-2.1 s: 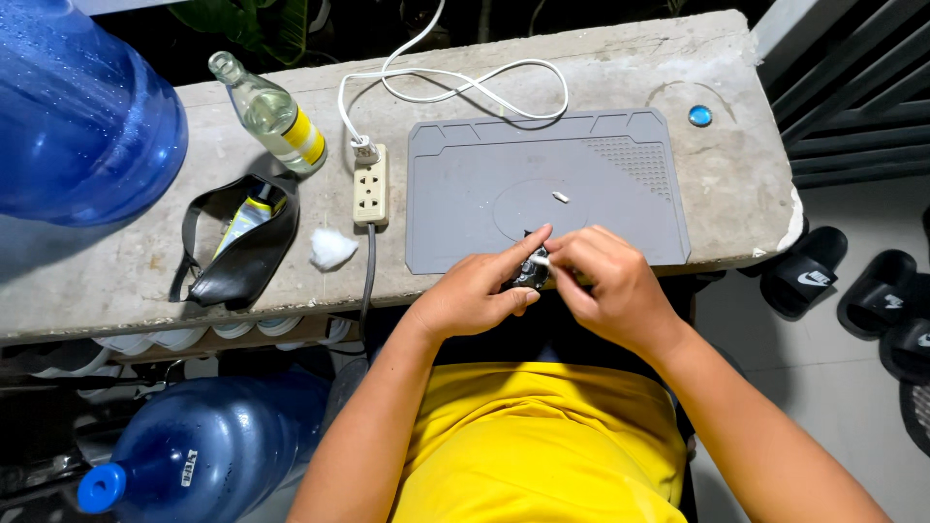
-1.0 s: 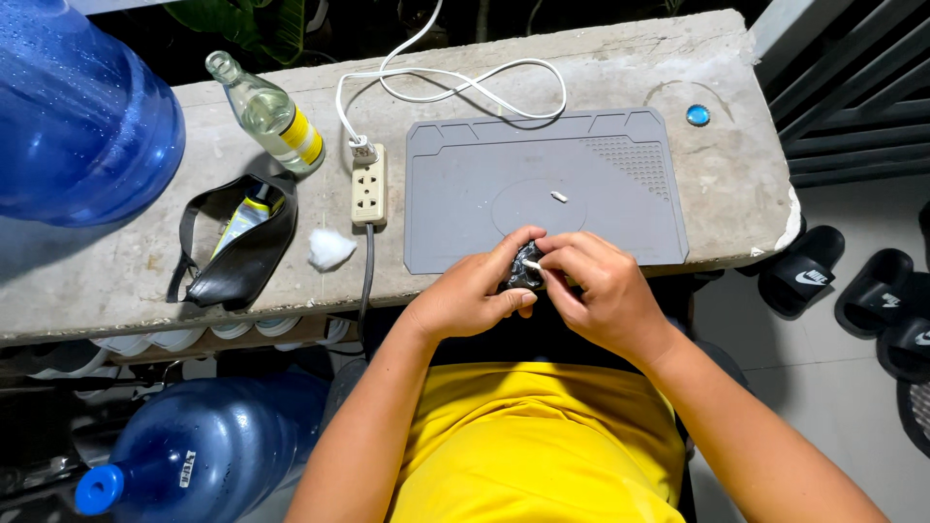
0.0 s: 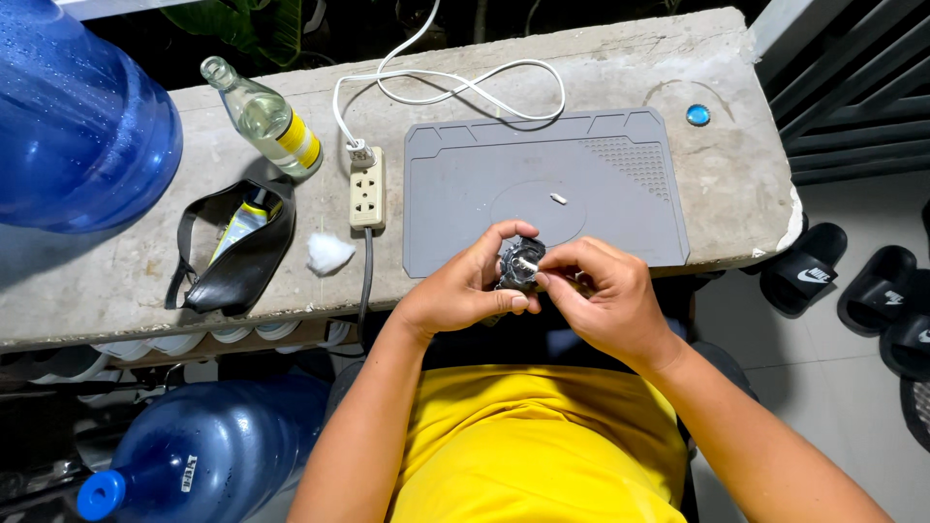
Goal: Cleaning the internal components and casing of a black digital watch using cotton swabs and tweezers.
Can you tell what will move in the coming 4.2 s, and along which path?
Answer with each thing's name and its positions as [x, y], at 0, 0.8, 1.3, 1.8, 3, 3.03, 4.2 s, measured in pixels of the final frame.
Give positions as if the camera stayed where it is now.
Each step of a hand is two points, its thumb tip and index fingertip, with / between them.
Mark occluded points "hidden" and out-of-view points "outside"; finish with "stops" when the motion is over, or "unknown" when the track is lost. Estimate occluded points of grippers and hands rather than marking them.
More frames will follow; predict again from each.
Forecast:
black digital watch: [519, 263] [515, 259] [517, 261] [518, 264] [521, 265] [521, 265] [532, 277]
white cotton swab piece: [527, 264] [518, 276] [512, 278] [511, 275] [512, 271] [512, 272] [528, 294]
right hand: [548, 273]/[540, 266] [547, 285]/[525, 274] [541, 296]/[519, 293] [540, 290]/[520, 280] [539, 285]/[521, 282] [539, 286]/[521, 282] [554, 297]/[542, 302]

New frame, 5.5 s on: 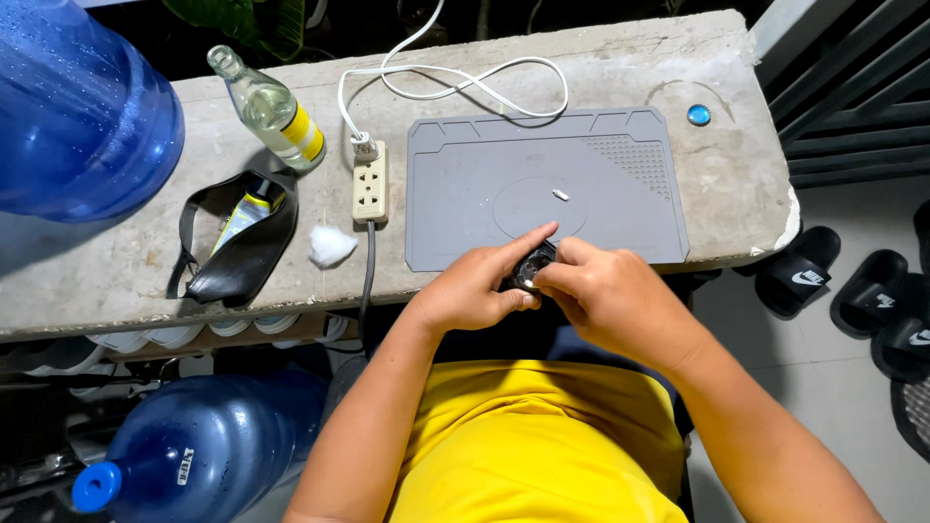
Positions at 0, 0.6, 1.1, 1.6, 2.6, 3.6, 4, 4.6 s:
black digital watch: [532, 267] [529, 260] [522, 251] [523, 252] [521, 251] [523, 254] stops
white cotton swab piece: [530, 283] [525, 275] [522, 262] [517, 261] [512, 260] [518, 265] [521, 266] [520, 252]
right hand: [555, 286]/[554, 297] [547, 280]/[541, 289] [538, 265]/[526, 263] [536, 270]/[523, 267] [535, 264]/[521, 268] [534, 271]/[523, 269] [539, 272]/[528, 273] [537, 256]/[524, 254]

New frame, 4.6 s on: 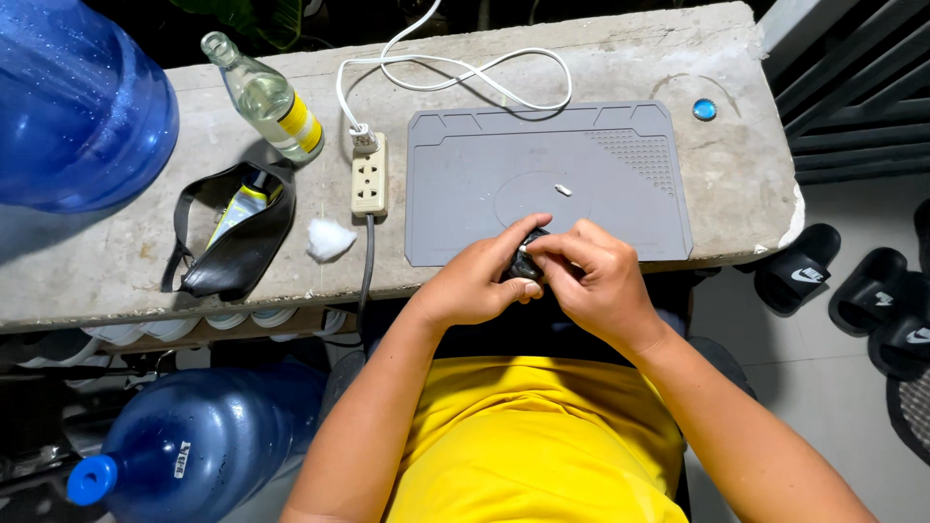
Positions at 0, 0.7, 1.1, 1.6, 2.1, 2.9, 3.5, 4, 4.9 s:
white cotton swab piece: [523, 248] [525, 255] [523, 251] [524, 248] [526, 249] [543, 281] [542, 283] [539, 281] [543, 287]
left hand: [533, 287]/[549, 217] [533, 290]/[554, 218] [534, 291]/[553, 218] [536, 291]/[548, 218] [537, 292]/[553, 218] [535, 300]/[561, 231] stops
right hand: [541, 252]/[528, 251] [543, 264]/[532, 260] [543, 264]/[530, 261] [547, 252]/[534, 248] [548, 255]/[534, 254] [572, 282]/[557, 280] [574, 283]/[563, 293] [575, 286]/[573, 295] [577, 292]/[575, 300]

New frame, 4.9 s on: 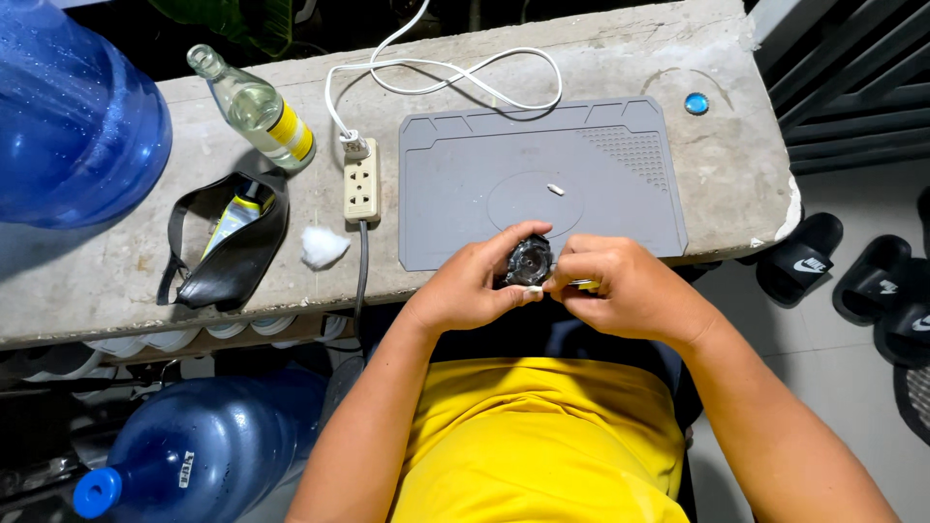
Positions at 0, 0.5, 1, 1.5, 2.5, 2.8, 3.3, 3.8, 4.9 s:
black digital watch: [529, 261] [507, 251] [498, 250] [499, 260] [502, 241] [515, 222] [507, 206] stops
metal tweezers: [583, 283] [572, 255] [594, 232] [587, 247] [623, 210] [622, 208] [613, 225] [615, 230] [573, 271]
white cotton swab piece: [535, 289] [534, 242] [553, 247] [545, 257] [581, 228] [580, 224] [558, 244] [520, 238] [535, 262]
left hand: [530, 299]/[552, 231] [529, 290]/[516, 224] [534, 286]/[516, 214] [544, 284]/[510, 231] [540, 269]/[509, 212] [546, 260]/[509, 202] [541, 249]/[549, 233] [505, 243]/[510, 241] [522, 263]/[524, 263]
right hand: [569, 293]/[567, 301] [567, 270]/[544, 263] [581, 248]/[571, 229] [557, 258]/[558, 243] [598, 222]/[595, 213] [599, 217]/[593, 208] [584, 236]/[579, 223] [597, 234]/[588, 223] [549, 261]/[550, 270]

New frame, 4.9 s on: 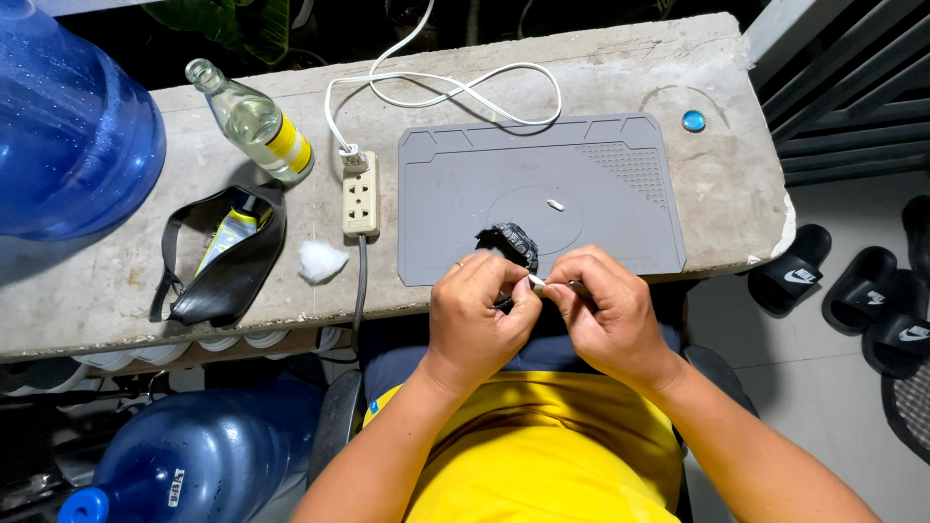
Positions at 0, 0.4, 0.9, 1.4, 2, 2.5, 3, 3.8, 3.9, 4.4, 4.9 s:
metal tweezers: [574, 289] [577, 287] [611, 269] [611, 260] [635, 253] [634, 211] [639, 209] [643, 204] [645, 204] [640, 215] [632, 229]
white cotton swab piece: [536, 280] [539, 277] [562, 261] [570, 247] [509, 163] [559, 174] [589, 191] [587, 205] [586, 205] [590, 207] [592, 217]
white cotton swab piece: hidden hidden hidden hidden [593, 237] [596, 211] [600, 208] [594, 213] stops
left hand: [523, 281]/[526, 281] [479, 251]/[482, 252] [545, 258]/[554, 255] [556, 244]/[565, 244] [484, 161]/[488, 161] [544, 184]/[542, 187] [571, 194]/[569, 194] [568, 208]/[572, 208] [569, 208]/[570, 209] [573, 210]/[575, 210] [579, 225]/[584, 229]
right hand: [551, 280]/[551, 289] [558, 277]/[556, 287] [579, 261]/[574, 269] [582, 255]/[585, 257] [605, 241]/[608, 254] [612, 214]/[607, 218] [620, 208]/[616, 214] [615, 205]/[599, 187] [617, 208]/[601, 185] [610, 211]/[602, 195] [603, 216]/[606, 218]

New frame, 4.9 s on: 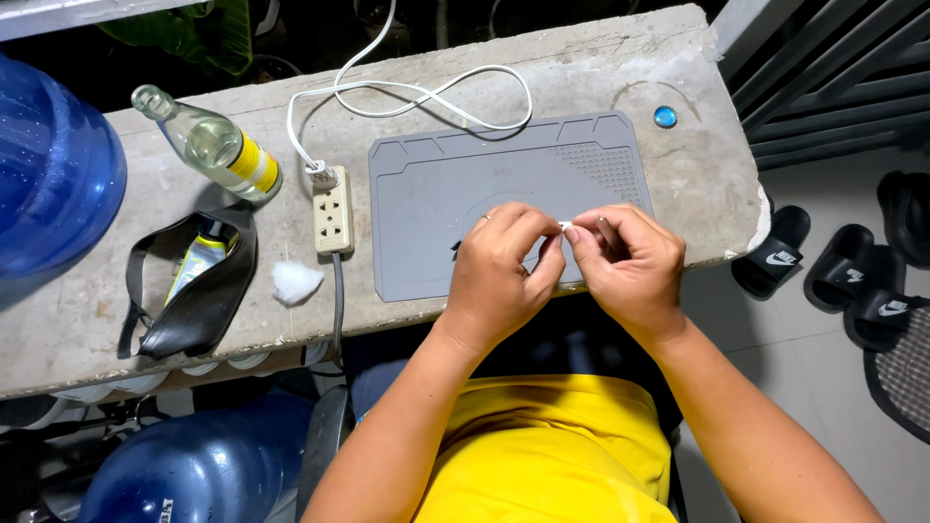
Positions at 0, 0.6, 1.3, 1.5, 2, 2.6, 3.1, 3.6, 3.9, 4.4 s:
black digital watch: [459, 250] [459, 250] [459, 250] [459, 250] [459, 250] [459, 250] [459, 250] [459, 250] [495, 261] [484, 260]
metal tweezers: [604, 235] [613, 239] [613, 253] [602, 255] [625, 223] [620, 239] [617, 238] [593, 236] [582, 246] [555, 281]
white cotton swab piece: [564, 225] [568, 231] [559, 244] [550, 240] [550, 240] [554, 239] [553, 244] [540, 247] [530, 251] [506, 276]
left hand: [551, 235]/[555, 239] [531, 258]/[566, 238] [556, 246]/[557, 236] [546, 247]/[548, 239] [546, 247]/[546, 241] [551, 246]/[552, 239] [547, 249]/[549, 243] [473, 249]/[468, 293] [525, 280]/[468, 216] [503, 292]/[474, 239]
right hand: [575, 224]/[578, 225] [575, 235]/[578, 229] [571, 246]/[568, 239] [564, 260]/[562, 243] [630, 220]/[600, 209] [590, 244]/[601, 227] [583, 242]/[596, 230] [562, 240]/[572, 230] [548, 251]/[558, 241] [515, 282]/[529, 275]

